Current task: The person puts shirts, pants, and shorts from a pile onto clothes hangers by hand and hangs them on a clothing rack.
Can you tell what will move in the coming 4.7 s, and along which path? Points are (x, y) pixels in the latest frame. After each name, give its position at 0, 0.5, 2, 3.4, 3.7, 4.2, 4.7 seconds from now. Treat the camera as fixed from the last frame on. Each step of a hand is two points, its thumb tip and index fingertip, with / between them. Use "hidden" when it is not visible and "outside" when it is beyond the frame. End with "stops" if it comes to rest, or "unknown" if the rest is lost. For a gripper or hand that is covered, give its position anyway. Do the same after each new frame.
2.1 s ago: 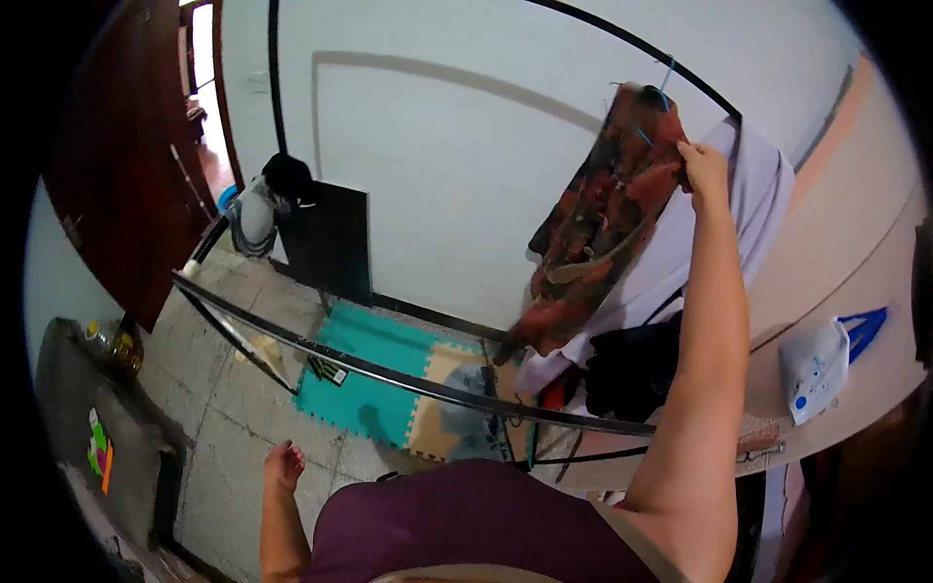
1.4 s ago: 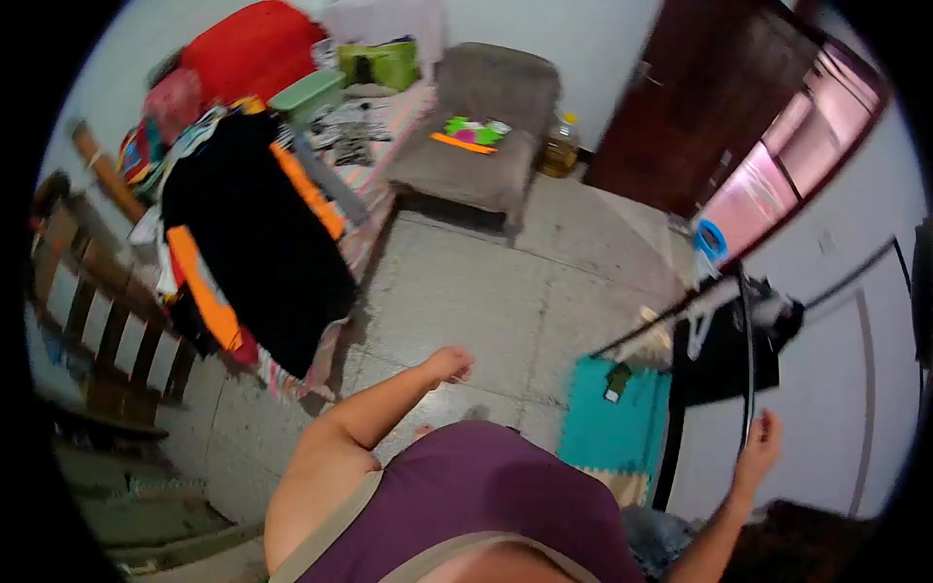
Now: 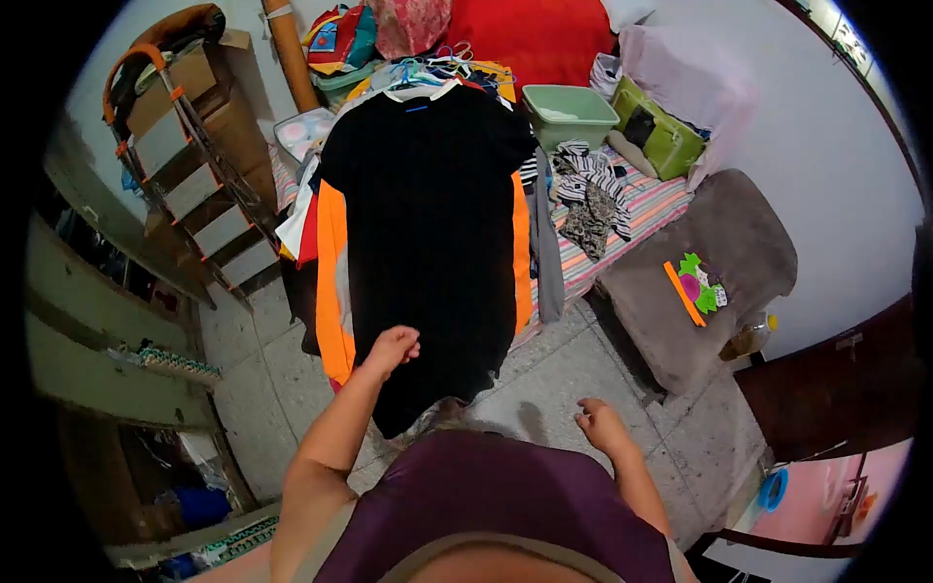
black white-collared dress on blue hanger: (427, 240) (427, 240) (458, 221) (583, 307) (635, 402) (647, 507) (675, 551)
left hand: (415, 334)/(419, 337) (423, 169)/(426, 169) (425, 64)/(431, 76) (726, 180)/(728, 216) (823, 395)/(801, 418) (800, 569)/(779, 577) (844, 492)/(868, 466)
right hand: (578, 417)/(581, 403) (544, 362)/(549, 354) (539, 358)/(546, 355) (752, 339)/(748, 334) (775, 520)/(775, 517) outside unknown

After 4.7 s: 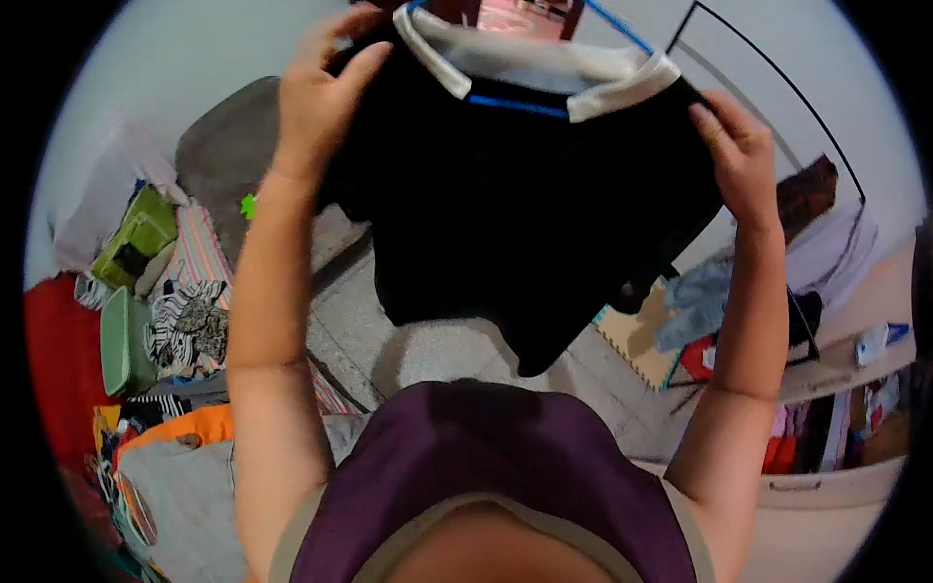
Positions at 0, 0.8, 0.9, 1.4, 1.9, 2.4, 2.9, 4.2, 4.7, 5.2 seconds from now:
black white-collared dress on blue hanger: (510, 219) (622, 211) (649, 215) (774, 302) (814, 298) (823, 293) (828, 319) (813, 268) (824, 267) hidden
left hand: (386, 47)/(370, 10) (466, 165)/(465, 174) (502, 191)/(493, 195) (578, 379)/(576, 369) (709, 216)/(705, 187) (824, 209)/(826, 190) (811, 279)/(819, 267) (746, 252)/(744, 247) (702, 301)/(699, 291) (539, 458)/(528, 450)

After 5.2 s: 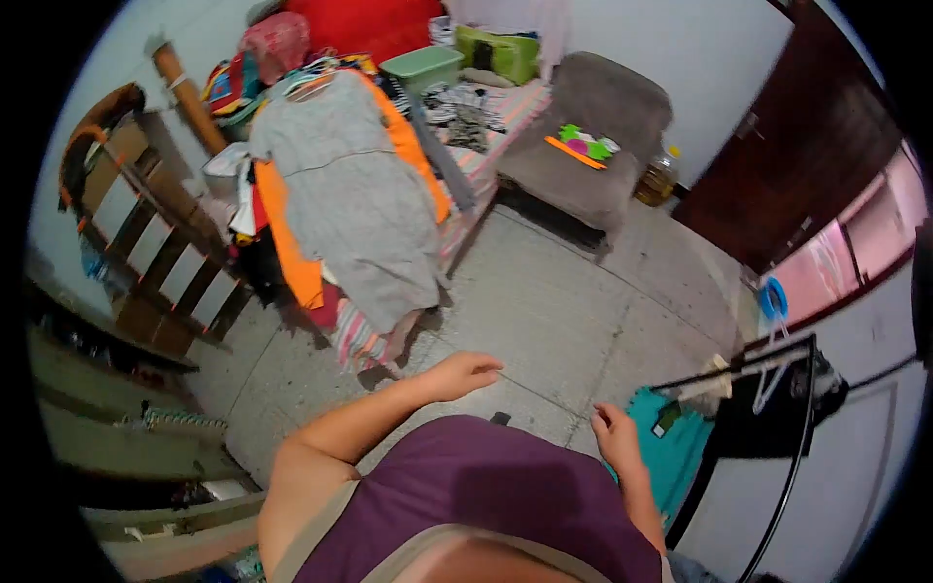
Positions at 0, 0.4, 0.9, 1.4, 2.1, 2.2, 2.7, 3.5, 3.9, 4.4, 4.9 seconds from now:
grey floral dress on white hanger: (350, 189) (350, 189) (350, 189) (350, 189) (350, 189) (350, 189) (348, 193) (415, 128) (487, 142) (583, 146) (640, 161)
left hand: (496, 379)/(501, 368) (439, 312)/(441, 308) (415, 166)/(420, 169) (352, 87)/(355, 86) (335, 64)/(339, 66) (333, 64)/(338, 67) (332, 59)/(338, 64) outside outside (677, 58)/(676, 67) (674, 82)/(684, 77)
right hand: (595, 419)/(599, 409) (550, 313)/(551, 305) (554, 211)/(553, 208) (541, 195)/(542, 196) (506, 163)/(511, 167) (509, 165)/(513, 167) (505, 163)/(509, 166) (517, 90)/(519, 85) (546, 76)/(543, 74) (675, 69)/(682, 65) (700, 66)/(702, 81)

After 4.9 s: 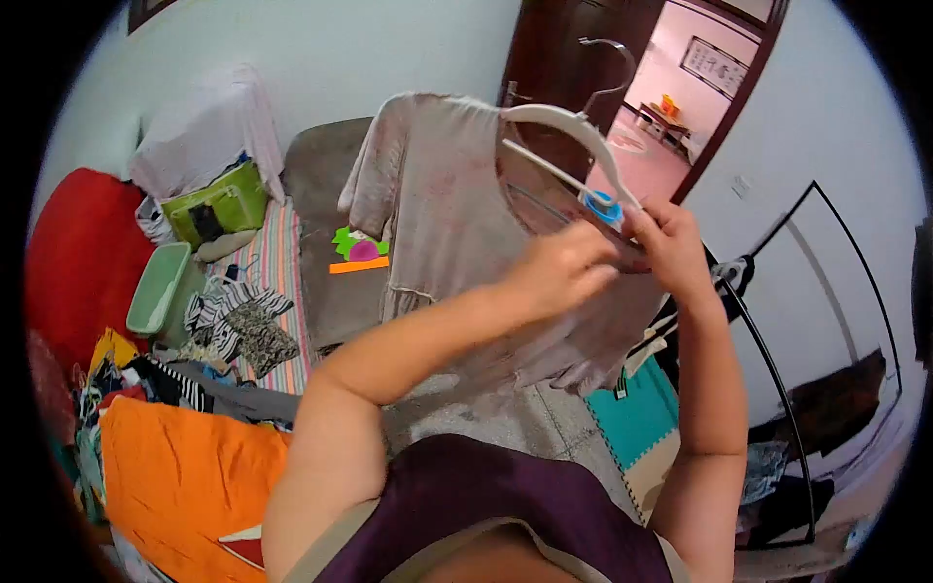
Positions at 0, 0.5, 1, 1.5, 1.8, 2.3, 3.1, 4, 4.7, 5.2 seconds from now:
grey floral dress on white hanger: (466, 255) (541, 308) (544, 323) (541, 342) (550, 343) (556, 358) (593, 343) (634, 384) (751, 435) (713, 555)
left hand: (602, 271)/(611, 248) (510, 121)/(511, 105) (509, 128)/(508, 123) (501, 148)/(503, 143) (506, 174)/(509, 168) (522, 177)/(528, 172) (604, 155)/(605, 151) (660, 150)/(664, 138) (661, 440)/(654, 452) (602, 480)/(592, 490)
right hand: (630, 210)/(630, 230) (699, 256)/(693, 267) (729, 323)/(720, 323) (751, 324)/(740, 327) (768, 310)/(756, 311) (736, 331)/(742, 328) (782, 385)/(779, 373) (825, 393)/(821, 369) unknown

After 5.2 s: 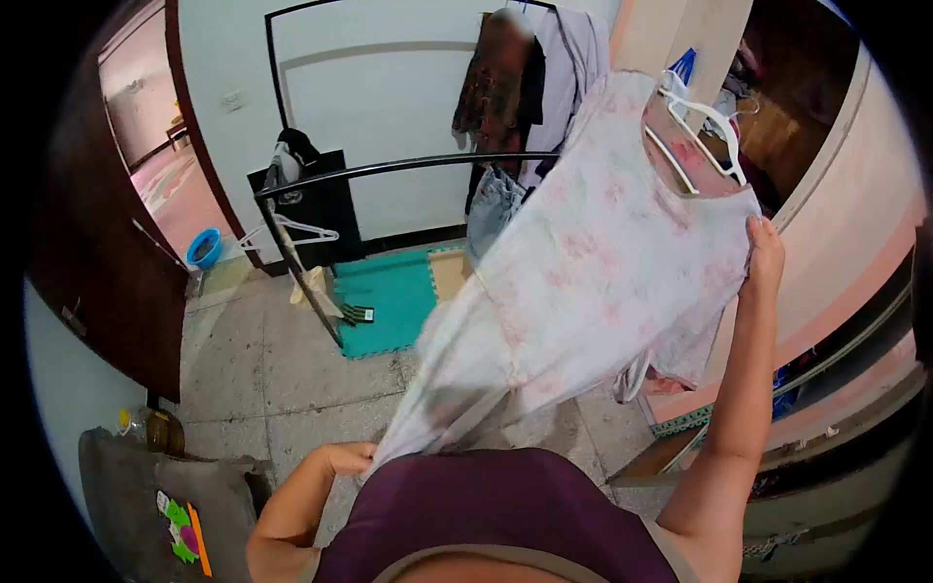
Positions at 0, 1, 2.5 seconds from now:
grey floral dress on white hanger: (583, 277) (605, 90) (558, 84)
left hand: (386, 469)/(405, 466) (539, 42)/(538, 33) (496, 141)/(491, 139)
right hand: (750, 219)/(742, 213) (707, 71)/(708, 71) (572, 29)/(571, 30)

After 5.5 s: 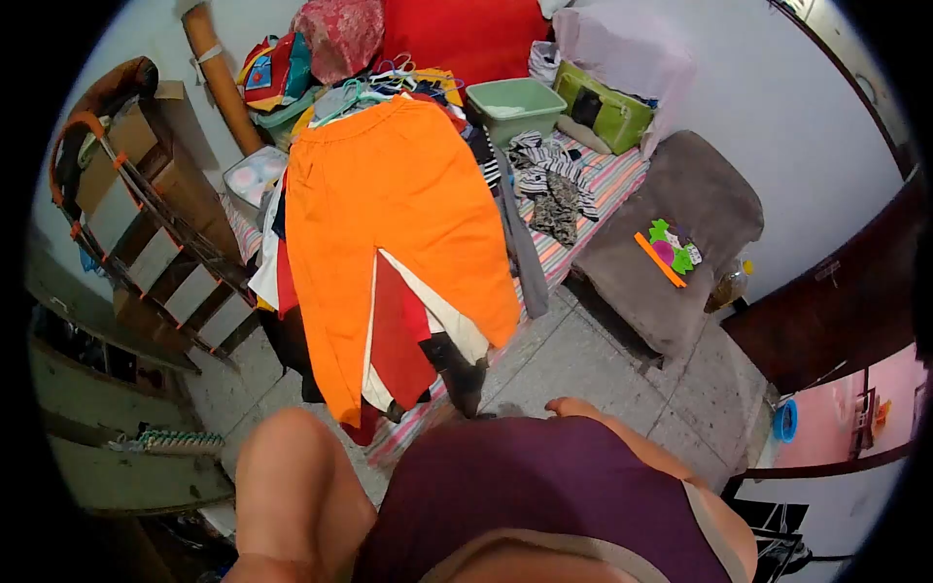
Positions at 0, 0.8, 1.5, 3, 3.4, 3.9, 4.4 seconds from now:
orange pants on green hanger: (394, 219) (394, 219) (382, 217) (386, 231) (377, 214) (374, 216) (472, 147)
right hand: (552, 421)/(549, 409) (494, 375)/(494, 367) (481, 232)/(483, 229) (438, 155)/(442, 148) (416, 191)/(422, 186) (443, 140)/(441, 138) (595, 77)/(595, 74)

